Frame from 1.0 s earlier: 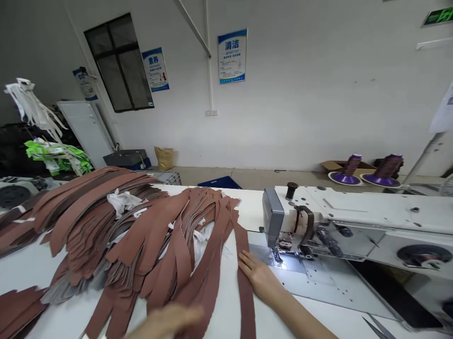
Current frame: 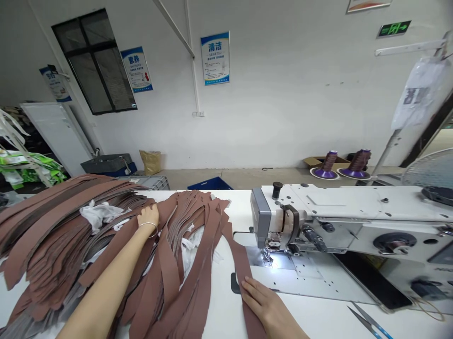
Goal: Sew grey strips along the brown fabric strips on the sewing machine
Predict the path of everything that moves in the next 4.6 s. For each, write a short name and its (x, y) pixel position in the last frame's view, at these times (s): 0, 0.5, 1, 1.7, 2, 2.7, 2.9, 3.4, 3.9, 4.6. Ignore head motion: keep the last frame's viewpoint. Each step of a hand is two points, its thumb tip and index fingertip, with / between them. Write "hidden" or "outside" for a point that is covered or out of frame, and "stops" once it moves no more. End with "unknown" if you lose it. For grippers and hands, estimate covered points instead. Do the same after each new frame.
brown fabric strip: (244, 276) (244, 275) (256, 338) outside outside outside outside outside outside outside
grey fabric strip: hidden (137, 240) (168, 271) (230, 331) (250, 337) (259, 327) (259, 325) (260, 323) (262, 331) (262, 326)
left hand: (156, 217)/(155, 208) (155, 202)/(156, 199) unknown
right hand: (254, 309)/(238, 291) (255, 308)/(238, 291) (253, 312)/(244, 296) (265, 335)/(258, 318) (267, 311)/(264, 301) (278, 303)/(274, 295) (278, 302)/(273, 294) (278, 302)/(273, 292) (276, 304)/(273, 295) (275, 300)/(270, 289)

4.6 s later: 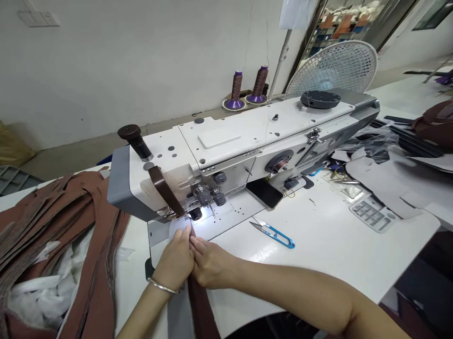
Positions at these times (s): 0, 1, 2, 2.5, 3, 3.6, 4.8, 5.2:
brown fabric strip: (200, 303) (196, 303) (192, 302) (185, 305) (183, 293) (191, 240) (191, 232) (190, 231)
grey fabric strip: (179, 301) (177, 303) (174, 302) (174, 304) (173, 303) (179, 228) (183, 223) (184, 223)
left hand: (183, 247)/(190, 227) (183, 245)/(190, 225) (181, 246)/(189, 228) (182, 246)/(188, 229) (180, 246)/(187, 230) (180, 247)/(191, 231) (184, 237)/(193, 234) (184, 234)/(191, 238)
right hand: (191, 264)/(187, 255) (191, 264)/(187, 256) (189, 264)/(187, 255) (189, 276)/(185, 264) (186, 277)/(184, 262) (187, 275)/(184, 264) (189, 257)/(184, 249) (189, 256)/(185, 246)

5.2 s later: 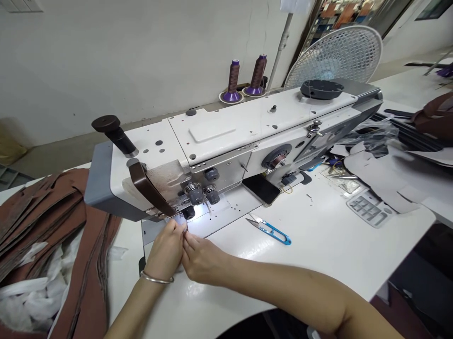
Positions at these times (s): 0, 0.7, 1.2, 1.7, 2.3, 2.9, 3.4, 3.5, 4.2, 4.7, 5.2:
brown fabric strip: (185, 229) (187, 229) hidden hidden hidden hidden hidden hidden hidden (116, 331) (155, 259)
grey fabric strip: (179, 220) (182, 223) (184, 227) (182, 229) (101, 166) (100, 164) (104, 170) (105, 171) (120, 242) (137, 323) (164, 245)
left hand: (179, 232)/(187, 236) (181, 230)/(186, 222) (180, 232)/(186, 226) (180, 232)/(184, 224) (174, 223)/(181, 218) stops
right hand: (184, 254)/(180, 244) (189, 245)/(184, 240) (195, 244)/(188, 240) (193, 240)/(185, 235) (195, 239)/(187, 234) (195, 239)/(186, 233) (196, 239)/(186, 234) (197, 239)/(187, 234) (202, 240)/(188, 238) (164, 297)/(140, 291) (150, 296)/(158, 285)

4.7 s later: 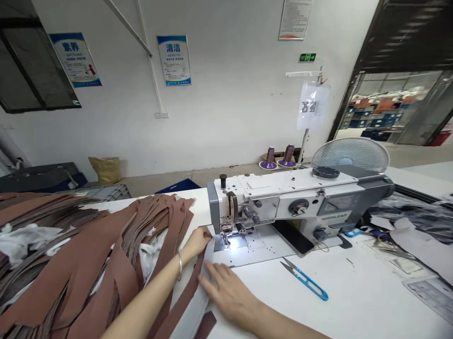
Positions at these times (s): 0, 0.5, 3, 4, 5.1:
brown fabric strip: (187, 294) (206, 266) (209, 291) (217, 330) (231, 302)
grey fabric strip: (198, 297) (213, 258) (219, 312) outside (247, 318)
wide grey fabric strip: hidden hidden hidden (141, 282) (177, 284)
left hand: (209, 238)/(212, 238) (210, 248)/(214, 247) unknown
right hand: (214, 290)/(202, 275) (199, 296)/(204, 290) (218, 274)/(205, 267) (222, 292)/(220, 291) (230, 264)/(226, 258)

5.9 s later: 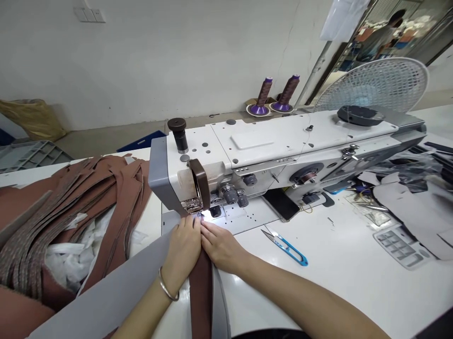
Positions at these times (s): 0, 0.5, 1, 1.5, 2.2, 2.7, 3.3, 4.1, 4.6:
brown fabric strip: (201, 292) (200, 297) (192, 299) (186, 300) (185, 303) (185, 301) (183, 298) (189, 296) (199, 292)
grey fabric strip: (219, 303) (218, 311) (208, 310) (201, 309) (199, 312) (198, 309) (194, 314) (181, 319) (187, 313)
wide grey fabric strip: (120, 294) (126, 294) (135, 292) (150, 279) (165, 258) (178, 230) (179, 227) stops
left hand: (194, 229)/(198, 221) (195, 234)/(199, 229) (194, 235)/(201, 234) (194, 239)/(201, 232) (190, 242)/(200, 230) (195, 241)/(201, 234) (192, 243)/(201, 229) (193, 242)/(202, 228) (191, 244)/(201, 225)
right hand: (201, 243)/(197, 236) (202, 249)/(199, 246) (202, 250)/(199, 247) (202, 253)/(198, 247) (202, 249)/(199, 243) (202, 250)/(197, 242) (202, 254)/(198, 250) stops

